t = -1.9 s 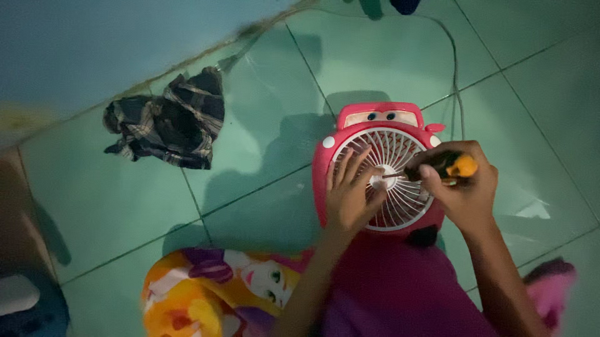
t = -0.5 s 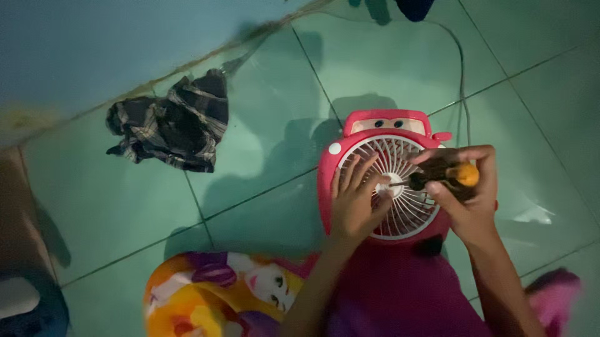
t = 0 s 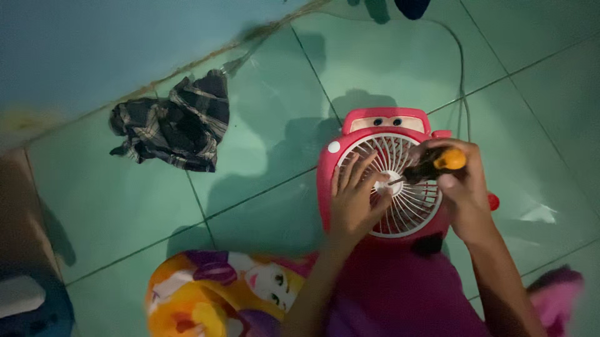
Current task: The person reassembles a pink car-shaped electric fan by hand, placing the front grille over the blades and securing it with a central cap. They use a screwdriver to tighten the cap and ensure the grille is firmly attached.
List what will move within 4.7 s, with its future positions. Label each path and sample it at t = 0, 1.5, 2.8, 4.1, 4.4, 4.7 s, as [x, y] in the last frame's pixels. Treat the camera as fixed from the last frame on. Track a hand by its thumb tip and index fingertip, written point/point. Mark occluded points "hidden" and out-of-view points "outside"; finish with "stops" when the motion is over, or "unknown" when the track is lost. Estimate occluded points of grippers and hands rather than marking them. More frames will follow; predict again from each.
black and orange screwdriver: [427, 168] [427, 170] [445, 178] [443, 180] [448, 179] [483, 172]
right hand: [439, 174]/[435, 144] [459, 170]/[437, 148] [431, 186]/[458, 159] [427, 187]/[454, 160] [436, 184]/[464, 161] [485, 171]/[498, 166]

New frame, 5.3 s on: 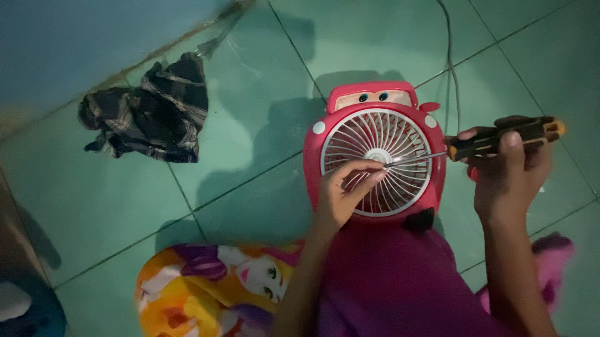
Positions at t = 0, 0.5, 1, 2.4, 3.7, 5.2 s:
black and orange screwdriver: [483, 144] [481, 146] [483, 145] [478, 147] [460, 141] [434, 145]
left hand: [377, 178]/[379, 166] [381, 178]/[379, 165] [383, 178]/[379, 170] [381, 179]/[378, 168] [390, 187]/[356, 142] [395, 180]/[367, 142]
right hand: [504, 137]/[498, 133] [506, 135]/[494, 138] [512, 134]/[497, 138] [486, 139]/[489, 140] [459, 138]/[479, 129] [413, 152]/[443, 127]

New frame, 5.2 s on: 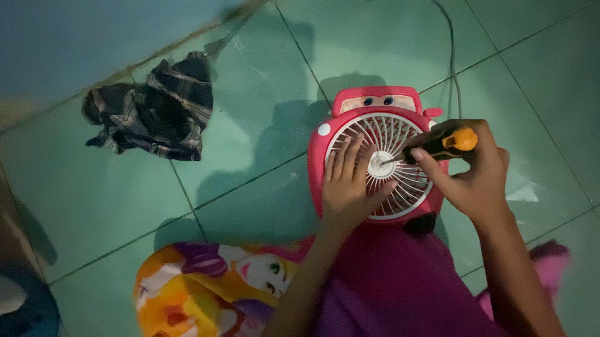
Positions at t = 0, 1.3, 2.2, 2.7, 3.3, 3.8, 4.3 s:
black and orange screwdriver: [434, 149] [471, 169] [475, 169] [459, 148] [440, 147] [430, 152] [426, 151]
small metal screw: [383, 163] [384, 165] [389, 177] [382, 163] stops
left hand: [396, 183]/[369, 146] [378, 172]/[378, 161] [391, 185]/[384, 170] [391, 183]/[356, 137] [390, 186]/[360, 143] [391, 186]/[362, 145] [392, 186]/[367, 147]
right hand: [414, 155]/[442, 131] [501, 166]/[491, 163] [499, 161]/[491, 160] [461, 142]/[481, 138] [434, 145]/[458, 130] [414, 151]/[444, 134] [396, 152]/[406, 129]

